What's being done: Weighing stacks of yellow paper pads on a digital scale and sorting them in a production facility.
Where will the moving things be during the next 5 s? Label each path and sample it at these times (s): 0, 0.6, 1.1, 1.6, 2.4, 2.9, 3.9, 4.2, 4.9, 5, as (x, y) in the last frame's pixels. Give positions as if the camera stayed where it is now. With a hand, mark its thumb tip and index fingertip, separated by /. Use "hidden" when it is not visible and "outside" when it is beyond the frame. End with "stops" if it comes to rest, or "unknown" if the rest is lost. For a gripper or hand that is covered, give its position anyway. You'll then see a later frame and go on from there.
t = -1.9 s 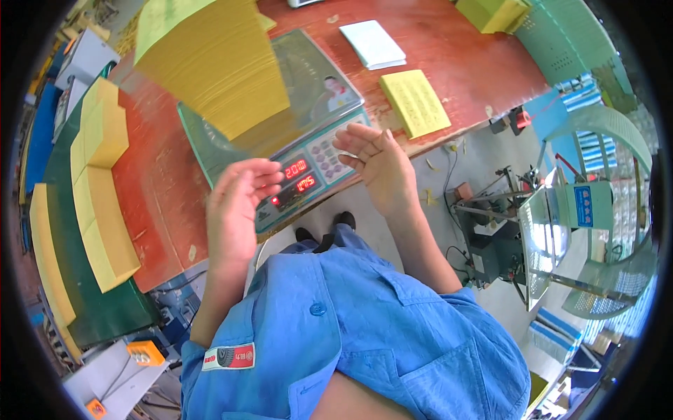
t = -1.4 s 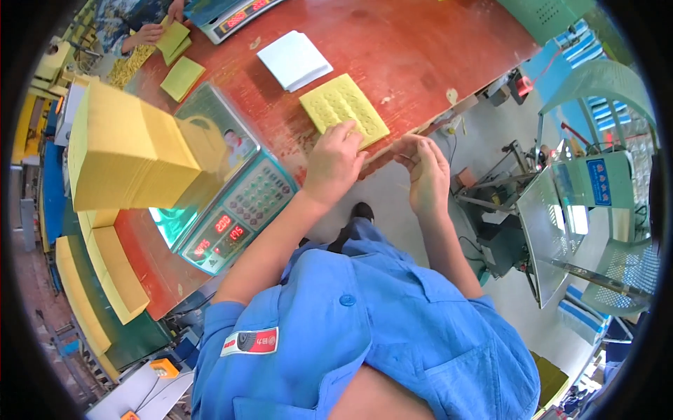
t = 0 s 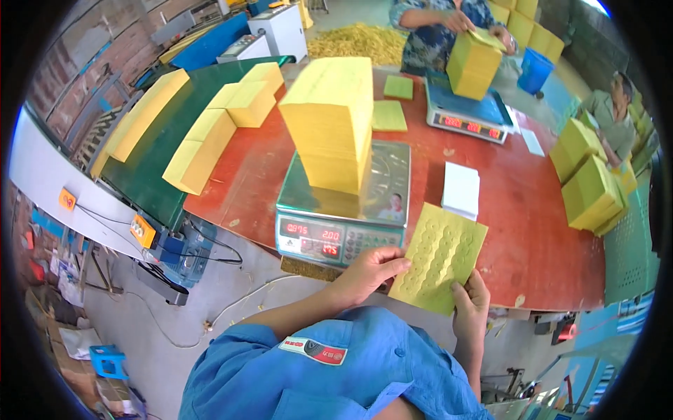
tall stack of yellow paper: (331, 121) (331, 121) (331, 121) (331, 121) (331, 121) (331, 121) (331, 121) (326, 127) (324, 153) (335, 159)
thin bunch of embossed yellow sheets: (439, 258) (333, 64) (341, 75) (343, 80) (333, 82) (333, 82) (333, 82) (325, 94) (303, 118) (312, 120)
left hand: (408, 264)/(412, 260) (299, 62)/(295, 77) (306, 76)/(303, 90) (311, 78)/(304, 92) (249, 138)/(252, 149) (236, 160)/(241, 168) (295, 68)/(317, 80) (308, 87)/(325, 97) (288, 111)/(307, 123) (293, 114)/(313, 127)
right hand: (456, 284)/(454, 267) (355, 59)/(367, 44) (364, 76)/(376, 63) (372, 84)/(382, 72) (383, 104)/(377, 98) (368, 123)/(357, 117) (384, 127)/(383, 122) (376, 128)/(368, 124) (356, 230)/(347, 228) (365, 233)/(354, 229)

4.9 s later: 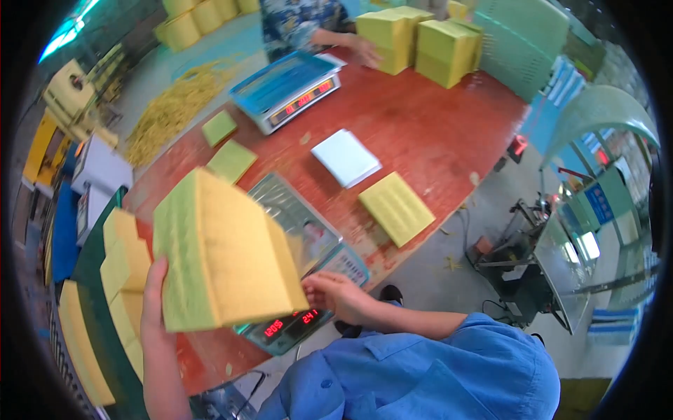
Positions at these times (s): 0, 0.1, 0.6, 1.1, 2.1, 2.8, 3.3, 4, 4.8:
tall stack of yellow paper: (223, 255) (239, 250) (412, 122) (436, 67) (436, 58) stops
thin bunch of embossed yellow sheets: (177, 252) (185, 248) (392, 116) (429, 48) hidden hidden hidden hidden hidden
block of yellow paper: (148, 360) (148, 360) (148, 360) (148, 360) (148, 360) (161, 357) (193, 361) (204, 317) (253, 238)
left hand: (160, 255)/(184, 245) (166, 255)/(192, 244) (369, 122)/(375, 126) (426, 51)/(418, 64) (404, 89)/(383, 93) (139, 354)/(134, 356) (176, 360)/(177, 350) (195, 333)/(196, 312) (124, 316)/(121, 315)
right hand: (313, 279)/(304, 284) (322, 275)/(311, 280) (438, 149)/(425, 152) (453, 92)/(449, 93) (424, 103)/(412, 94) (208, 363)/(198, 363) (251, 380)/(250, 378) (243, 337)/(212, 319) (266, 246)/(245, 232)

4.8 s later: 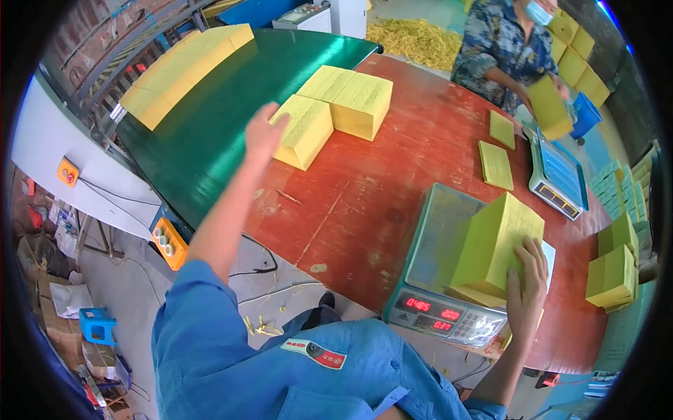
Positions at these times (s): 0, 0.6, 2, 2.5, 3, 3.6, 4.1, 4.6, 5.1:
block of yellow paper: (498, 250) (500, 248) (500, 248) (500, 248) (500, 248) (479, 271) (487, 268) stops
block of yellow paper: (301, 130) (347, 209) (380, 258) (530, 211) (533, 225) (528, 211) (527, 219) stops
left hand: (292, 118)/(283, 112) (337, 204)/(354, 191) (328, 289)/(356, 261) (550, 189)/(528, 185) (549, 199)/(522, 192) (493, 192)/(503, 198) (383, 261)/(400, 256) (372, 293)/(385, 289) (412, 308)/(422, 308)
right hand: (516, 274)/(520, 252) (358, 247)/(361, 216) (468, 298)/(451, 271) (559, 229)/(540, 223) (552, 234)/(535, 227) (543, 223)/(521, 211) (531, 321)/(525, 302) (503, 335)/(500, 323) (493, 342)/(490, 331)

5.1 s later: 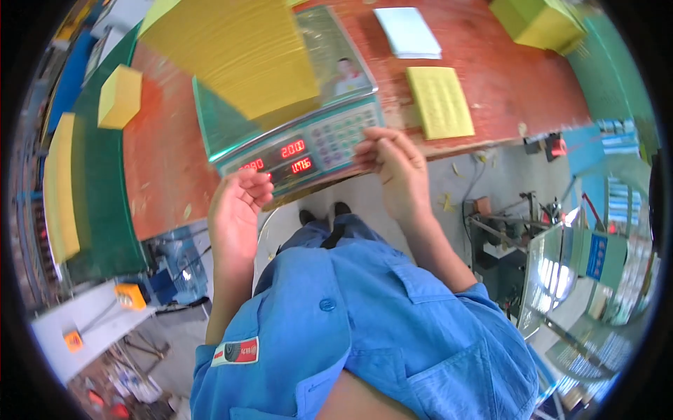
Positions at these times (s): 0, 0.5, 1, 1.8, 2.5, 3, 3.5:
few embossed yellow sheets: (440, 102) (440, 102) (440, 102) (440, 102) (447, 112) (443, 122) (431, 108)
left hand: (233, 182)/(254, 172) (441, 148)/(438, 143) (448, 137)/(449, 129) (443, 135)/(444, 129) (443, 149)/(443, 148) (427, 155)/(413, 141) (388, 133)/(395, 145)
right hand: (385, 142)/(369, 133) (446, 198)/(436, 186) (491, 169)/(482, 160) (492, 161)/(484, 154) (482, 151)/(470, 150) (467, 148)/(465, 147) (482, 147)/(477, 144)

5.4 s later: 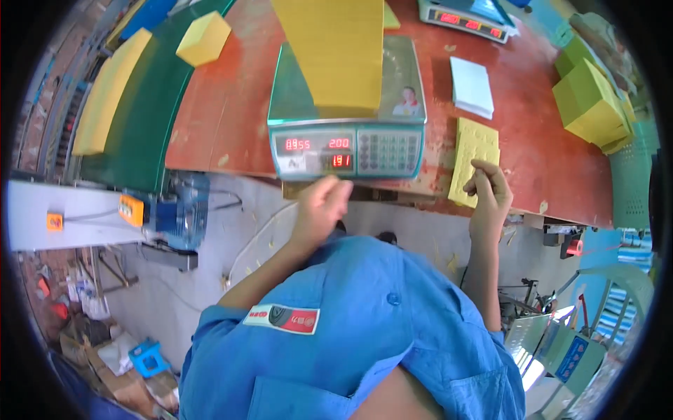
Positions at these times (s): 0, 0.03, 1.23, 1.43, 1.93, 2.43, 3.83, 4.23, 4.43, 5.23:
block of yellow paper: (345, 84) (345, 84) (345, 84) (345, 84) (345, 84) (345, 84) (463, 131) (534, 155) (546, 132) (543, 108)
block of yellow paper: (331, 29) (331, 29) (331, 29) (331, 29) (331, 29) (331, 29) (443, 60) (534, 107) (555, 90) (555, 73)
few embossed yellow sheets: (474, 163) (475, 162) (468, 167) (468, 155) (476, 147) (481, 155) (481, 155) (481, 155) (481, 155) hidden
left hand: (343, 180)/(338, 197) (361, 192)/(354, 205) (461, 202)/(468, 193) (466, 189)/(465, 184) (472, 190)/(474, 181) (236, 42)/(252, 33) (405, 23)/(424, 44) (537, 99)/(531, 108) (563, 88)/(551, 94) (548, 76)/(533, 83)
right hand: (478, 165)/(473, 156) (478, 176)/(472, 168) (491, 224)/(486, 219) (485, 215)/(478, 209) (487, 185)/(482, 175) (416, 62)/(404, 57) (478, 152)/(461, 142) (546, 155)/(533, 152) (558, 136)/(548, 134) (548, 120)/(550, 123)

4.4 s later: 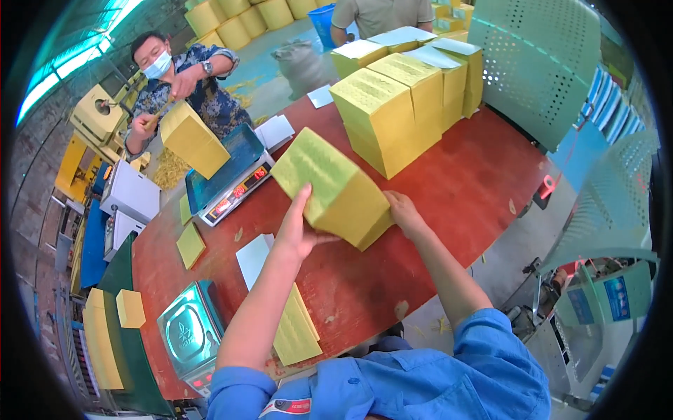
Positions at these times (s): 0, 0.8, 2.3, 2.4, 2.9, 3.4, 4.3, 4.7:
block of yellow paper: (361, 215) (352, 180) hidden hidden hidden hidden hidden hidden
block of yellow paper: (319, 178) (322, 137) hidden hidden hidden hidden hidden hidden
left hand: (301, 187)/(318, 189) (310, 163)/(321, 171) outside outside outside stops
right hand: (382, 196)/(374, 201) (363, 188)/(370, 186) outside stops

